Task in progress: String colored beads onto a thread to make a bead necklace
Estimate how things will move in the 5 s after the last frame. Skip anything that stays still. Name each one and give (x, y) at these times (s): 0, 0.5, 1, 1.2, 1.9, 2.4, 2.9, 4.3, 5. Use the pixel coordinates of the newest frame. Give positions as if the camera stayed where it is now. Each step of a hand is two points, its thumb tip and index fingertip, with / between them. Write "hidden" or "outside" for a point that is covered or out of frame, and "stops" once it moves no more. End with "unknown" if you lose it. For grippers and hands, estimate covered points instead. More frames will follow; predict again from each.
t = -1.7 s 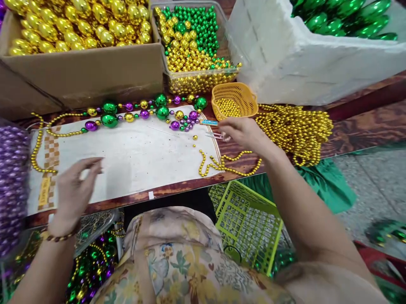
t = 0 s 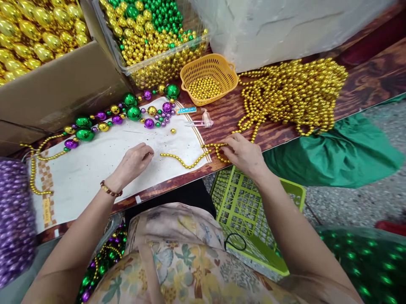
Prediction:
long gold bead strand: (211, 150) (205, 153) (198, 160) (195, 162) (189, 166) (181, 166) (174, 165) (190, 164) (201, 156)
left hand: (151, 154)/(153, 157) (145, 165)/(147, 168) (145, 167)/(147, 169) (145, 167)/(147, 169) (145, 167)/(147, 169) (144, 166)/(147, 169) (144, 166)/(147, 168) (162, 167)/(164, 161) (168, 166)/(171, 165)
right hand: (223, 146)/(219, 142) (209, 153)/(204, 150) (200, 159)/(196, 158) (199, 161)/(195, 161) (189, 166)/(187, 165) (181, 166)/(182, 166) (173, 165)/(175, 166) (191, 165)/(191, 164) (204, 166)/(202, 166)

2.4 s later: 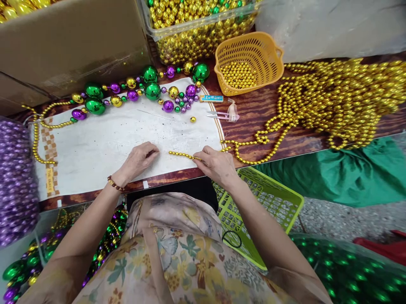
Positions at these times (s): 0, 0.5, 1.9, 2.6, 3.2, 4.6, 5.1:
long gold bead strand: (195, 158) (188, 156) (207, 158) (220, 152) (226, 149) (230, 149) (230, 148)
left hand: (157, 152)/(159, 155) (157, 152)/(158, 154) (175, 156)/(178, 150) (182, 156)/(185, 156) (188, 157)/(190, 156) (213, 155)/(211, 152) (224, 152)/(220, 149)
right hand: (196, 158)/(195, 158) (187, 155)/(188, 157) (208, 159)/(207, 158) (223, 163)/(219, 162) (229, 166)/(225, 164) (234, 164)/(227, 163) (235, 163)/(227, 163)

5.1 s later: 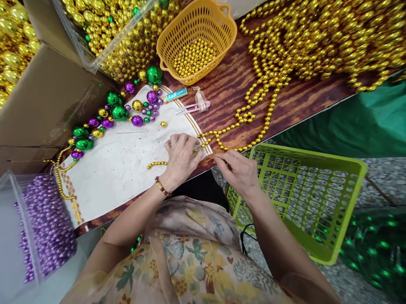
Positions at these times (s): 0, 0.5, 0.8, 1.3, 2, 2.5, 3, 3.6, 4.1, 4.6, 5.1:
long gold bead strand: (208, 142) (219, 140) (219, 142) (216, 145) (210, 153) (207, 152) (208, 146) (198, 144) (201, 144) (203, 142) (200, 144)
left hand: (202, 149)/(199, 146) (211, 142)/(207, 139) (199, 143)/(200, 143) (182, 142)/(187, 144) (187, 156)/(188, 162) (187, 164)/(187, 172) (187, 154)/(192, 158) (185, 148)/(189, 152) (190, 151)/(189, 146) (191, 143)/(192, 146) (190, 143)/(191, 146)
right hand: (216, 157)/(212, 157) (217, 157)/(212, 158) (224, 151)/(220, 147) (228, 147)/(226, 145) (221, 149)/(217, 145) (211, 145)/(209, 145) (215, 143)/(213, 143) (200, 138)/(203, 139) (208, 146)/(210, 145) (212, 140)/(208, 139) (203, 146)/(204, 143)

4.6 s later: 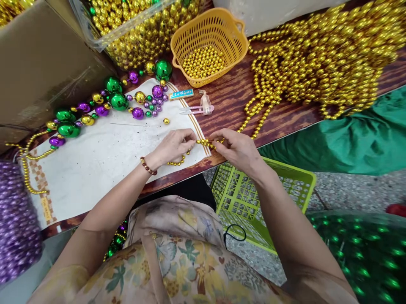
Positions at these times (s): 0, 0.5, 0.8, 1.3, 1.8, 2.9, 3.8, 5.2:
long gold bead strand: (205, 143) (202, 145) (200, 144) (204, 146) (201, 144) (198, 151) (202, 146) (196, 148)
left hand: (193, 143)/(194, 146) (192, 143)/(193, 146) (195, 142)/(198, 140) (196, 147)/(197, 149) (194, 144)/(196, 146) (191, 151)/(190, 152) (204, 148)/(202, 149) (195, 137)/(192, 138)
right hand: (214, 142)/(209, 140) (204, 147)/(205, 144) (205, 148)/(204, 147) (213, 142)/(209, 144) (201, 147)/(198, 141) (202, 154)/(201, 152) (208, 158)/(200, 139) (204, 149)/(200, 144)

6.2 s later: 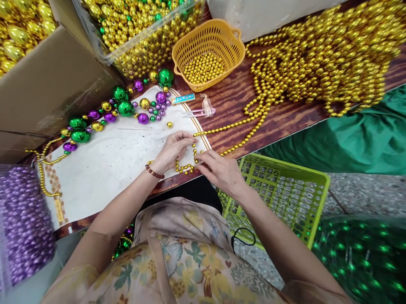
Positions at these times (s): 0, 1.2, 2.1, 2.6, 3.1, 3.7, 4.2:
long gold bead strand: (195, 150) (207, 153) (241, 132) (253, 135) (251, 133) (235, 129) (317, 111)
left hand: (195, 140)/(193, 140) (184, 150)/(187, 151) (223, 121)/(226, 122) (261, 119)/(259, 128) (259, 121)/(249, 124) (237, 112)/(231, 115) (224, 111)/(224, 112)
right hand: (200, 162)/(196, 159) (205, 132)/(201, 132) (264, 122)/(266, 124) (260, 112)/(254, 117) (253, 134)/(252, 111) (239, 132)/(236, 117) (390, 129)/(384, 120)

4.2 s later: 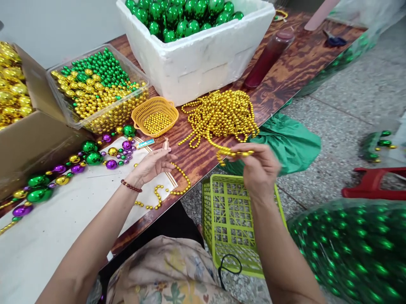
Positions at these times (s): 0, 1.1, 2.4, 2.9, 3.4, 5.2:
long gold bead strand: (216, 148) (198, 131) (183, 147) (186, 159) (171, 183) (199, 145)
left hand: (171, 152)/(173, 152) (150, 158)/(142, 168) (162, 153)/(157, 159) (120, 163)/(124, 157) (105, 221)/(107, 213) (99, 219)/(96, 219)
right hand: (242, 154)/(238, 150) (248, 135)/(250, 130) (204, 96)/(205, 93) (193, 135)/(203, 136) (158, 158)/(162, 157) (214, 135)/(207, 133)

